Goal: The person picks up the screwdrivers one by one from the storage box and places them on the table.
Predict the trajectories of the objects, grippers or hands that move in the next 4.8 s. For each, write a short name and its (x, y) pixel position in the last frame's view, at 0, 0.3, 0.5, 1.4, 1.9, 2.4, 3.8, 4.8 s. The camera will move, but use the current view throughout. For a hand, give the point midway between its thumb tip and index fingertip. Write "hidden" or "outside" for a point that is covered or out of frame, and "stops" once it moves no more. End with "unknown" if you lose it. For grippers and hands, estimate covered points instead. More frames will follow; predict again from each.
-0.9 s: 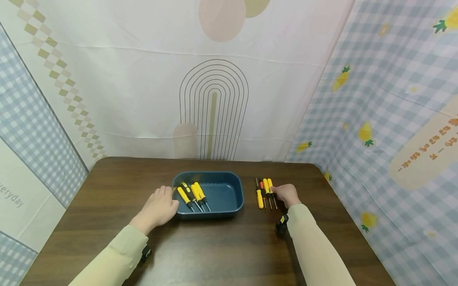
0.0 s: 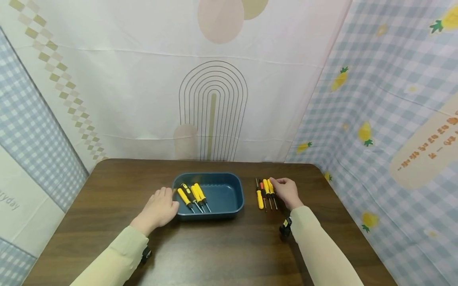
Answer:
yellow screwdriver with black collar: (202, 197) (202, 197) (202, 197) (202, 197) (202, 197) (202, 197) (207, 192) (237, 175)
right hand: (275, 180) (265, 173) (259, 171) (223, 170) (207, 186) (206, 193) (208, 194) (239, 176)

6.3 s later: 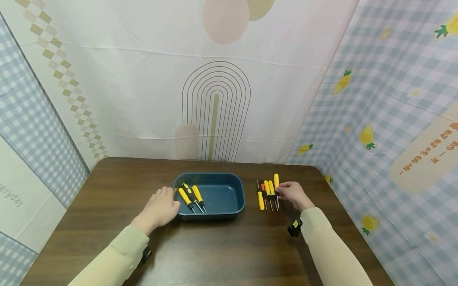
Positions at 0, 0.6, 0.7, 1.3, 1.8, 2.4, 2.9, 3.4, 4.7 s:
right hand: (279, 187) (281, 194) (281, 194) (279, 193) (279, 192) (280, 184) (265, 175) (250, 173) (206, 191)

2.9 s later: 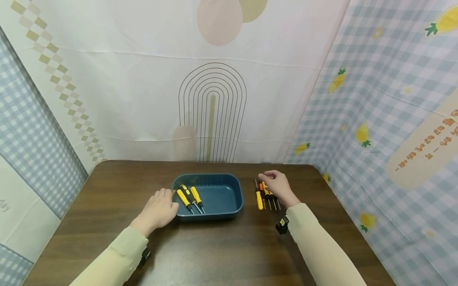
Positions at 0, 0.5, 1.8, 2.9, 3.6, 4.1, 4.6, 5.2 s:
yellow screwdriver with black collar: (198, 199) (198, 199) (198, 199) (203, 198) (204, 191) (216, 180) (238, 173) (256, 176)
right hand: (263, 175) (248, 172) (204, 192) (204, 198) (205, 194) (217, 180) (238, 173) (257, 176)

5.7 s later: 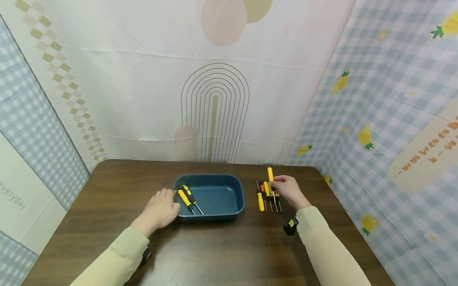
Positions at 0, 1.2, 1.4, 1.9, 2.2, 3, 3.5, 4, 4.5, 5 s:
yellow screwdriver with black collar: (272, 182) (281, 194) stops
right hand: (273, 180) (283, 194) stops

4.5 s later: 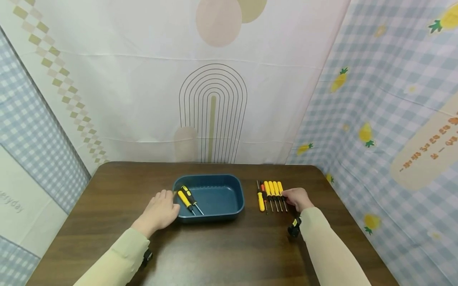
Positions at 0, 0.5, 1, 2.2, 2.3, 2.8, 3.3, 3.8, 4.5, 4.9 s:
right hand: (284, 193) (285, 192) (287, 189) (237, 168) (232, 169) (211, 182) (197, 193) (194, 196) (195, 197) (200, 194)

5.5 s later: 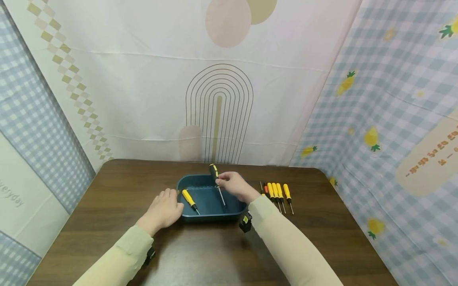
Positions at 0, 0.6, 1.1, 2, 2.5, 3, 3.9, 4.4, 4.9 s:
black-handled screwdriver with yellow markings: (218, 180) (243, 174) (269, 180) (293, 190) (294, 195) (290, 194) (290, 195) (290, 195) hidden
right hand: (218, 180) (245, 173) (270, 177) (295, 189) (295, 196) (291, 195) (293, 194) (295, 183) (274, 171)

